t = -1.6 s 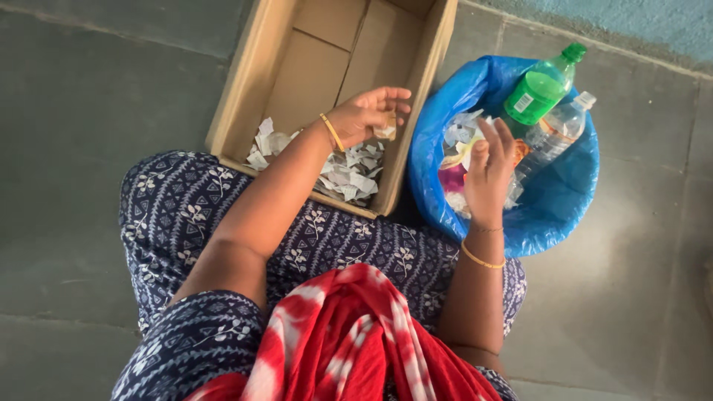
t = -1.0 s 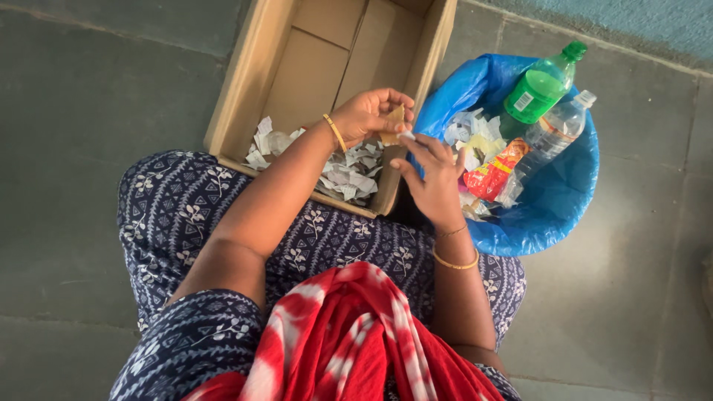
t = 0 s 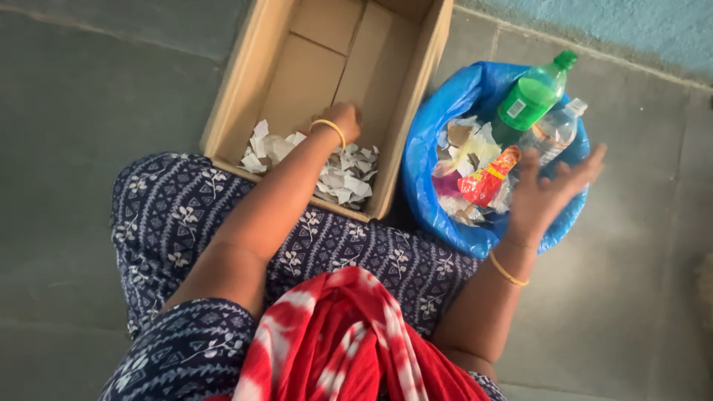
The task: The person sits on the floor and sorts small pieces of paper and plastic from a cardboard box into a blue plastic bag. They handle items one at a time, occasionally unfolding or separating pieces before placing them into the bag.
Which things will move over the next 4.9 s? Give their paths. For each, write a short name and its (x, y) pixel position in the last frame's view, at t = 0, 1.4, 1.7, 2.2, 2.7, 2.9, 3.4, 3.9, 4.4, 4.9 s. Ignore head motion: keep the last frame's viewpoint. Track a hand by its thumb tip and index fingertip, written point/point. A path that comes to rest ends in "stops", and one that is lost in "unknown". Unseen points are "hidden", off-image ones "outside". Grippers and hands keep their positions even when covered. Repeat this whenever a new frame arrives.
white paper scrap: hidden (390, 145) (392, 149) (397, 129) (403, 135) (396, 135) hidden hidden hidden hidden
angular white paper scrap: hidden hidden hidden hidden hidden hidden hidden (385, 154) (400, 147) (475, 117)
left hand: (355, 126)/(356, 121) (393, 154)/(404, 138) (398, 144)/(404, 142) (396, 127)/(401, 127) (397, 136)/(396, 130) (391, 138)/(390, 130) (376, 142)/(370, 133) (386, 149)/(385, 140) (383, 146)/(388, 133) (378, 148)/(363, 148)
right hand: (519, 154)/(587, 147) (395, 163)/(407, 140) (402, 157)/(414, 142) (447, 153)/(454, 144) (401, 160)/(410, 145) (390, 164)/(396, 140) (488, 138)/(490, 128) (455, 143)/(451, 140) (420, 155)/(414, 145) (536, 141)/(509, 131)

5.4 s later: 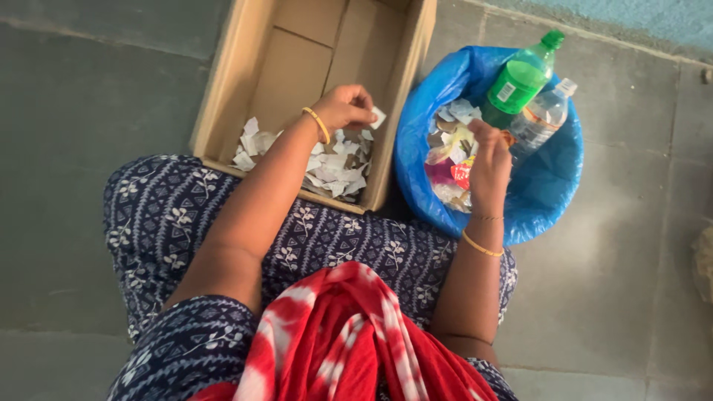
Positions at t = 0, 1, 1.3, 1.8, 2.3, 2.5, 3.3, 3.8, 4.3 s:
rectangular tan cardboard piece: hidden hidden hidden (347, 143) (368, 133) (382, 127) (458, 128) stops
small white paper scrap: hidden hidden hidden hidden hidden hidden hidden (370, 119) (382, 136)
left hand: (375, 116)/(370, 108) (357, 147)/(345, 133) (345, 146)/(339, 135) (356, 132)/(360, 114) (372, 118)/(379, 95) (369, 99)/(374, 84) (359, 125)/(360, 121) (364, 121)/(364, 117) (373, 137)/(378, 133)
right hand: (490, 129)/(473, 125) (483, 129)/(473, 125) (499, 138)/(491, 132) (544, 143)/(553, 129) (367, 164)/(373, 144) (390, 154)/(395, 144) (451, 133)/(457, 132) (429, 143)/(436, 140) (373, 163)/(380, 145)

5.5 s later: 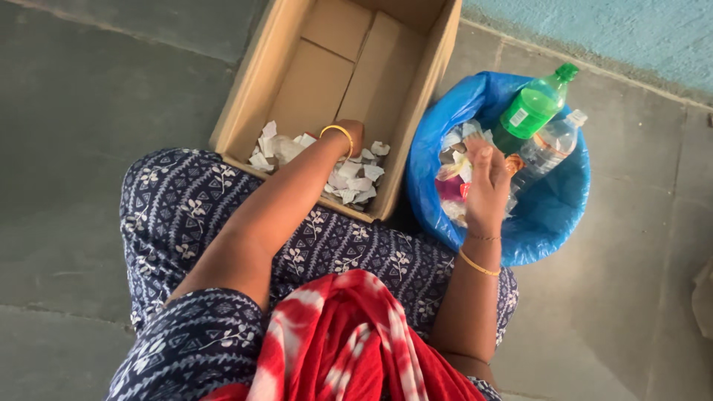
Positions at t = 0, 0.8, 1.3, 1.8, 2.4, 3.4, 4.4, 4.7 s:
rounded white paper scrap: hidden (387, 127) (407, 136) hidden hidden hidden hidden hidden
left hand: (351, 148)/(353, 143) (385, 129)/(385, 117) (394, 134)/(399, 121) (394, 123)/(399, 117) (392, 133)/(404, 104) (368, 114)/(368, 96) (379, 145)/(375, 137) (372, 152)/(377, 146)
right hand: (487, 146)/(473, 140) (459, 150)/(467, 139) (410, 158)/(414, 143) (461, 145)/(479, 129) (381, 166)/(397, 135) (449, 146)/(461, 131) (475, 146)/(489, 137) (479, 143)/(489, 136)

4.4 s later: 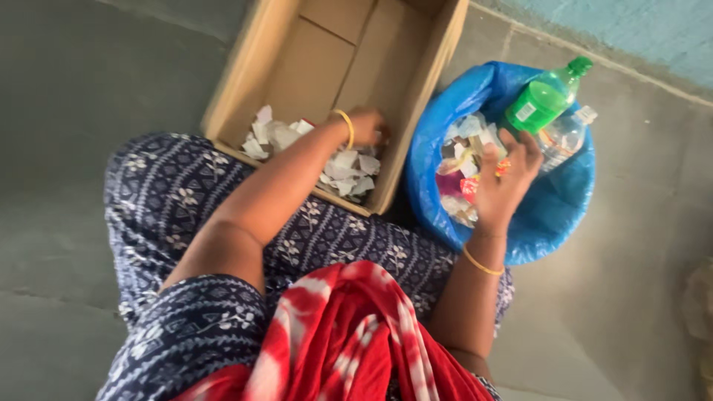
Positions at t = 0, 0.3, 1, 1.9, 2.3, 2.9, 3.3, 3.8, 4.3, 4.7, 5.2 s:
white paper piece: hidden hidden hidden hidden (380, 139) (410, 118) (449, 117) (459, 140) stops
blue and white wrapper scrap: hidden hidden hidden hidden hidden (364, 137) (364, 137) (383, 123) (402, 108) (413, 122) hidden
left hand: (388, 141)/(384, 133) (380, 148)/(385, 142) (398, 136)/(406, 129) (356, 147)/(356, 137) (369, 137)/(365, 132) (402, 124)/(401, 124) (397, 119)/(399, 119) (351, 138)/(356, 132) (392, 114)/(395, 111) (401, 127)/(405, 125) (387, 95)/(388, 91)
right hand: (488, 145)/(502, 137) (492, 142)/(502, 136) (408, 160)/(415, 141) (508, 143)/(506, 139) (488, 142)/(488, 139) (406, 157)/(415, 134) (454, 144)/(460, 128) (521, 140)/(509, 134) (454, 143)/(466, 129) (400, 161)/(414, 134) (539, 142)/(527, 139)

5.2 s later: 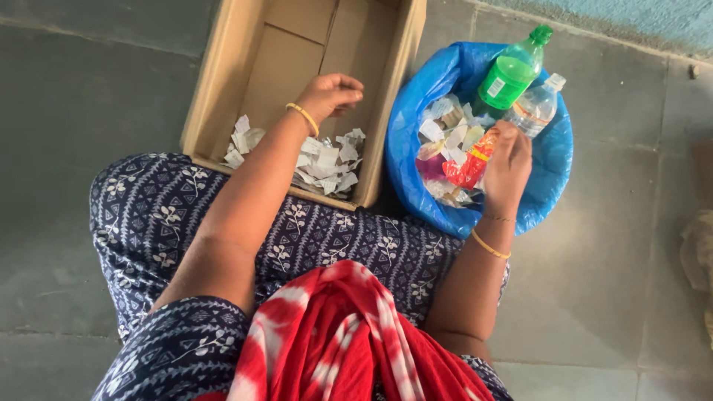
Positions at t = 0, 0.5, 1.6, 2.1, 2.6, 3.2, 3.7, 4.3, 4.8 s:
long white paper strip: hidden hidden hidden (374, 133) (391, 119) (409, 119) (465, 146) stops
left hand: (358, 94)/(358, 90) (354, 143)/(354, 136) (360, 144)/(354, 130) (373, 119)/(372, 112) (385, 117)/(385, 105) (378, 116)/(381, 109) (366, 158)/(361, 155) (363, 155)/(359, 153) (364, 142)/(363, 137)
right hand: (511, 127)/(500, 125) (478, 130)/(474, 125) (463, 134)/(464, 129) (459, 131)/(465, 126) (374, 175)/(384, 147) (420, 146)/(423, 123) (532, 126)/(518, 119) (520, 125)/(504, 118) (503, 128)/(489, 123)

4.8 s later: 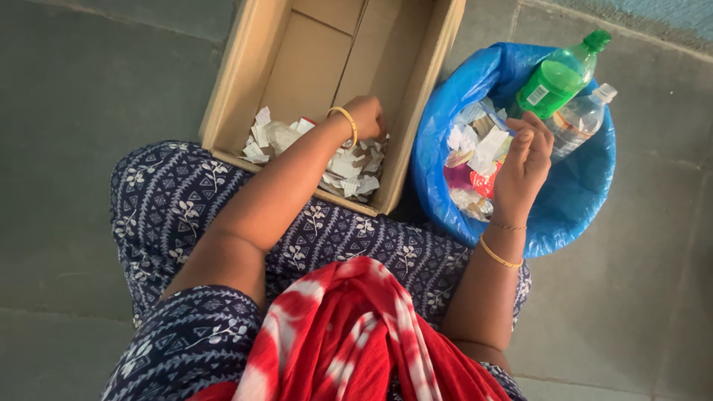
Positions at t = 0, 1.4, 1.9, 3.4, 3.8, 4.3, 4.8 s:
small white paper scrap: hidden hidden hidden hidden (382, 134) (384, 120) hidden
left hand: (379, 137)/(378, 132) (394, 122)/(400, 106) (391, 117)/(391, 112) (356, 147)/(360, 139) (376, 129)/(379, 124) (378, 116)/(382, 110) (339, 135)/(337, 123)
right hand: (526, 129)/(511, 123) (403, 150)/(400, 131) (487, 126)/(467, 116) (503, 124)/(484, 115) (469, 126)/(456, 120) (384, 150)/(388, 128) (530, 130)/(509, 122)

